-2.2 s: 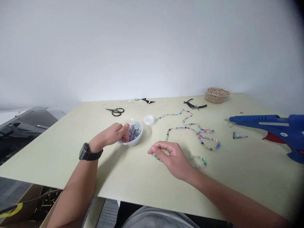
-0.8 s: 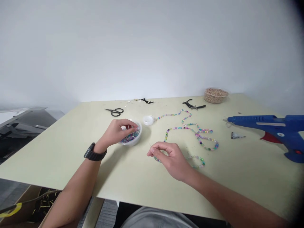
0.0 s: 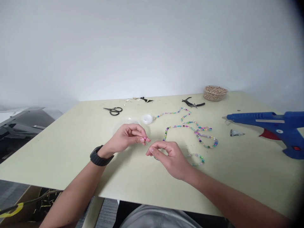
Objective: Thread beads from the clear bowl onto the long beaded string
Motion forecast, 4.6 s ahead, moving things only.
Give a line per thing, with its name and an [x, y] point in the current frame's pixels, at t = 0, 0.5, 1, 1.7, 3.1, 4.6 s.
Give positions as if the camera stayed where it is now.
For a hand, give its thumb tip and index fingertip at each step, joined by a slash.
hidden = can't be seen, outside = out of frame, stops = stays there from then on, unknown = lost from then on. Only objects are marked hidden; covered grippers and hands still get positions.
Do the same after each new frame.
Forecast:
small pink bead: [148, 141] [146, 141] [147, 141] [147, 141] [147, 145] [149, 148]
left hand: [146, 140]/[145, 139] [146, 142]/[146, 140] [146, 142]/[146, 141] [145, 141]/[146, 140] [147, 145]/[148, 145] [147, 149]/[149, 148]

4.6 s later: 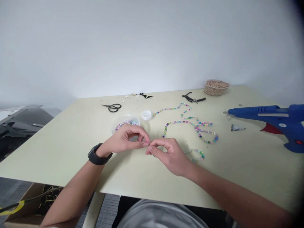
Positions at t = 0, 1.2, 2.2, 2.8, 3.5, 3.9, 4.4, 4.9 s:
left hand: [147, 145]/[148, 144] [127, 123]/[130, 124] [125, 129]/[131, 132] [126, 130]/[131, 133] [128, 131]/[129, 133] [128, 131]/[130, 133] [130, 124]/[132, 126] [145, 136]/[144, 132]

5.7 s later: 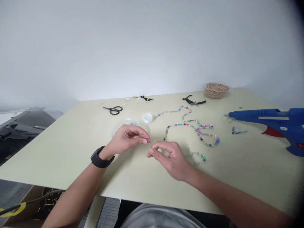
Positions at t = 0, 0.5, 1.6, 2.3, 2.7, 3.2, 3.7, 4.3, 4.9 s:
small dark red bead: [149, 142] [150, 146] [149, 149] hidden hidden hidden hidden hidden hidden
left hand: [148, 142]/[148, 139] [150, 146]/[149, 145] [150, 148]/[147, 149] [150, 146]/[147, 148] [133, 126]/[132, 127] [129, 139]/[135, 142] [129, 138]/[132, 143] [132, 130]/[132, 131] [129, 138]/[133, 142]

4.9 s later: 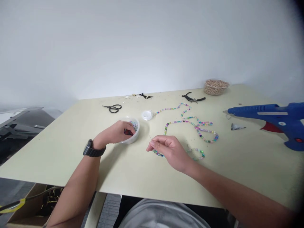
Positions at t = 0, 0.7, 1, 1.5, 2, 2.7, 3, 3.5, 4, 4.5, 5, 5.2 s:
small light blue bead: hidden hidden hidden hidden [145, 138] [145, 142] [145, 142] [145, 144] [148, 147] [147, 148] hidden hidden
left hand: [129, 135]/[133, 139] [130, 135]/[133, 138] [131, 135]/[133, 138] [133, 127]/[132, 129] [144, 140]/[145, 139] [145, 145]/[145, 143] [145, 146]/[145, 143] [146, 147]/[145, 144] [148, 151]/[147, 148] [148, 146]/[143, 150] [134, 122]/[133, 126] [132, 127]/[132, 128]
right hand: [150, 141]/[148, 152] [150, 142]/[149, 152] [150, 143]/[149, 152] [151, 142]/[150, 153] [150, 146]/[149, 157] [149, 148]/[148, 159] [149, 149]/[149, 159] [149, 150]/[149, 160] [149, 150]/[148, 160] [148, 151]/[146, 160] [150, 145]/[146, 151] [150, 145]/[147, 151]

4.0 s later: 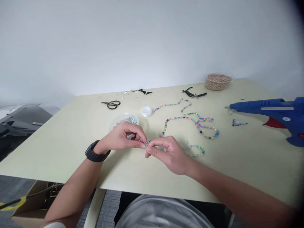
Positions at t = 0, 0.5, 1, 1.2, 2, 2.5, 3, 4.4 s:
small pale purple bead: hidden hidden hidden hidden hidden [137, 125] [142, 134] [145, 140]
left hand: [146, 148]/[146, 145] [146, 144]/[141, 147] [131, 118]/[131, 123] [130, 124]/[130, 125] [132, 127]/[133, 130] [136, 126]/[135, 123] [142, 135]/[142, 133] [146, 138]/[143, 141]
right hand: [147, 147]/[147, 158] [146, 148]/[144, 157] [148, 143]/[145, 149] [148, 142]/[145, 149] [148, 143]/[145, 150] [148, 143]/[146, 150] [148, 144]/[146, 152] [146, 144]/[143, 151]

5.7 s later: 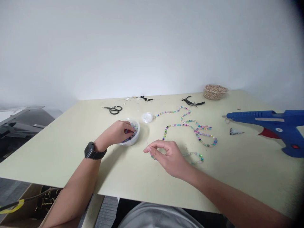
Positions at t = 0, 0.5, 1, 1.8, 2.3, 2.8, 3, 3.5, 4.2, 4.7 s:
small blue bead: hidden [142, 133] [144, 138] [144, 142] [144, 143] [144, 142] [145, 145] [146, 148] [146, 150] hidden
left hand: [132, 133]/[135, 135] [143, 136]/[140, 135] [144, 142]/[141, 138] [145, 145]/[144, 141] [147, 147]/[144, 143] [146, 147]/[144, 143] [147, 149]/[145, 145] [148, 152]/[147, 147] [147, 145]/[143, 149] [132, 126]/[132, 127]
right hand: [148, 148]/[145, 153] [150, 147]/[146, 153] [148, 149]/[145, 156] [149, 152]/[145, 159] [147, 152]/[144, 159] [148, 153]/[144, 159] [147, 152]/[144, 159] [147, 152]/[143, 159] [147, 150]/[141, 152] [148, 148]/[146, 153]

